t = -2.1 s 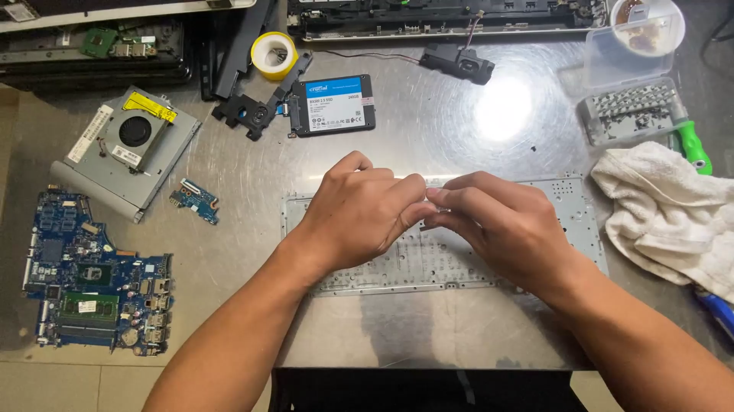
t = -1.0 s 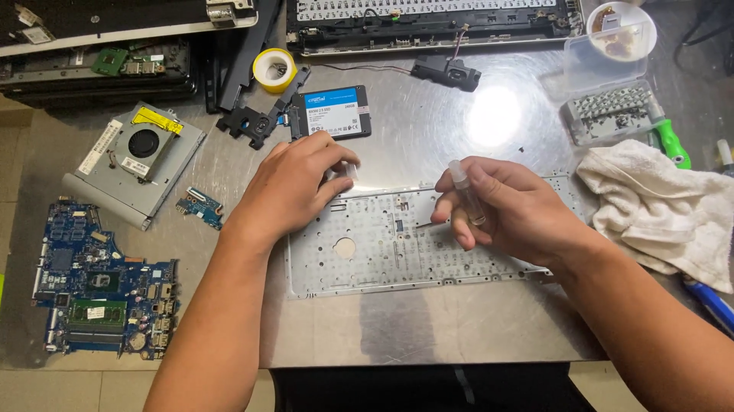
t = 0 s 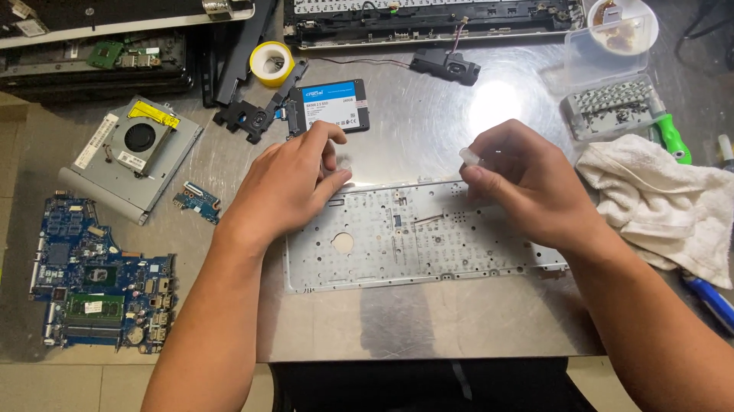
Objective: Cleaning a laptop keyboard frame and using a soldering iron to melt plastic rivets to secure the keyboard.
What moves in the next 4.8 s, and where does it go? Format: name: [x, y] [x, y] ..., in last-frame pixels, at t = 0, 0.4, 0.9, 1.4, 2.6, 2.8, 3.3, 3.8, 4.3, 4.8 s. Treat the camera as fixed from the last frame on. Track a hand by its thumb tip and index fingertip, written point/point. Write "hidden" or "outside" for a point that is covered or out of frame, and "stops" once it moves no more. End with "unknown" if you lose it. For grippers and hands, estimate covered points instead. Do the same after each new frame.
perforated metal keyboard plate: [429, 233] [427, 236] [413, 244] [409, 255] [407, 252] [407, 250] [408, 250] [411, 250] [406, 254] [404, 253]
small clear spray bottle: [473, 162] [479, 169] [553, 166] [543, 275] [532, 237] [550, 226] [553, 237] [487, 271] [434, 272] [375, 289]
left hand: [344, 176]/[339, 147] [352, 242]/[323, 202] [339, 207]/[337, 207] [343, 208]/[335, 208] [346, 205]/[332, 209] [347, 205]/[332, 209] [348, 205]/[333, 209] [346, 196]/[335, 202] [337, 200]/[333, 201] [336, 203]/[331, 201]
right hand: [463, 175]/[471, 158] [467, 179]/[481, 164] [549, 177]/[550, 156] [538, 261]/[514, 236] [523, 241]/[531, 220] [540, 234]/[548, 210] [539, 248]/[548, 223] [474, 267]/[476, 249] [424, 273]/[419, 254] [367, 289]/[359, 275]

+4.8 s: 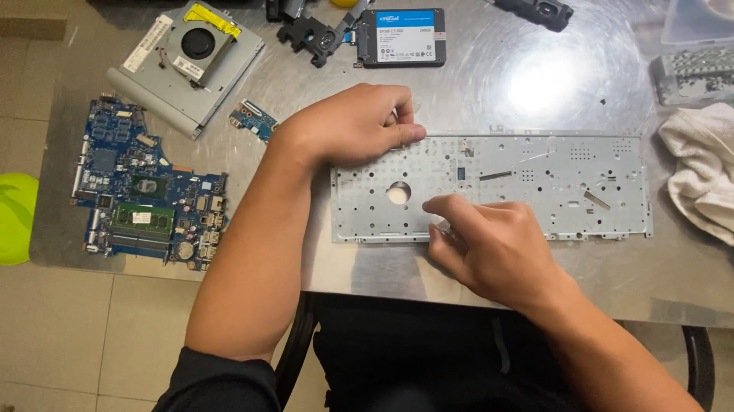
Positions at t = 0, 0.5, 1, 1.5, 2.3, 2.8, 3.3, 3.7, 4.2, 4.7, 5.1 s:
perforated metal keyboard plate: [491, 188] [493, 190] [492, 187] [488, 187] [491, 185] [487, 187] [482, 189] [477, 194] [466, 192] [472, 196] [476, 199]
small clear spray bottle: [444, 228] [388, 220] [411, 182] [456, 173] [478, 198] [533, 190] [576, 179] outside outside outside outside
left hand: [410, 135]/[400, 135] [421, 125]/[402, 131] [429, 113]/[395, 136] [427, 119]/[395, 135] [427, 123]/[399, 133] [420, 124]/[398, 131] [421, 125]/[399, 134] [428, 132]/[410, 142] [421, 132]/[408, 147] [429, 139]/[416, 153] [427, 130]/[406, 147]
right hand: [435, 226]/[428, 212] [378, 221]/[376, 210] [407, 187]/[406, 166] [455, 184]/[452, 156] [478, 210]/[472, 181] [526, 198]/[532, 174] [564, 185]/[581, 165] outside outside outside outside

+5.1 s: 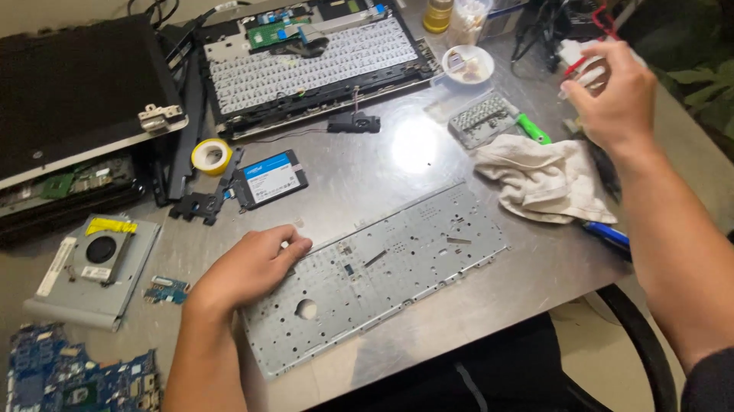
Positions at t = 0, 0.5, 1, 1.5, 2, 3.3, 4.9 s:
perforated metal keyboard plate: [374, 275] [370, 253] stops
small clear spray bottle: [579, 76] [413, 191] [349, 192] [340, 202] [348, 215] [540, 84] [540, 84]
small clear bottle cap: [298, 223] [298, 223] [304, 212] [312, 200] [341, 218] [558, 63] hidden
left hand: [307, 242]/[300, 260] [288, 229]/[287, 226] [296, 208]/[292, 207] [312, 203]/[310, 192] [333, 217]/[332, 208] [342, 256]/[321, 203] [493, 362]/[516, 292]
right hand: [567, 83]/[583, 55] [401, 206]/[407, 162] [347, 209]/[334, 165] [351, 214]/[351, 189] [356, 225]/[356, 206] [513, 164]/[525, 133] unknown

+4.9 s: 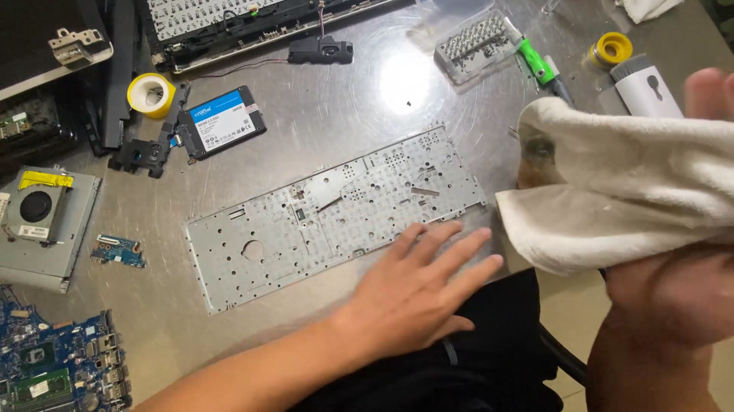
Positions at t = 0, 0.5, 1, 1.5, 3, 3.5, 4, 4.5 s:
stained white towel: hidden [495, 229] [500, 207] [504, 183] [498, 158] [504, 134] [485, 166] [512, 166]
left hand: [463, 325]/[493, 256] [469, 321]/[493, 247] [470, 305]/[499, 243] [469, 278]/[497, 242] [473, 313]/[493, 244] [468, 291]/[496, 240] [464, 281]/[491, 244] [468, 305]/[494, 241]

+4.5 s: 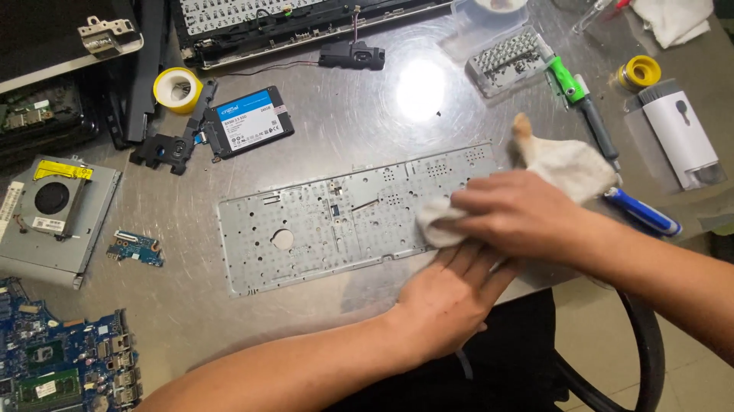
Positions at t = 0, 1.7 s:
stained white towel: [539, 181] [551, 167]
left hand: [489, 318]/[520, 256] [506, 249]/[495, 223]
right hand: [464, 214]/[444, 211] outside

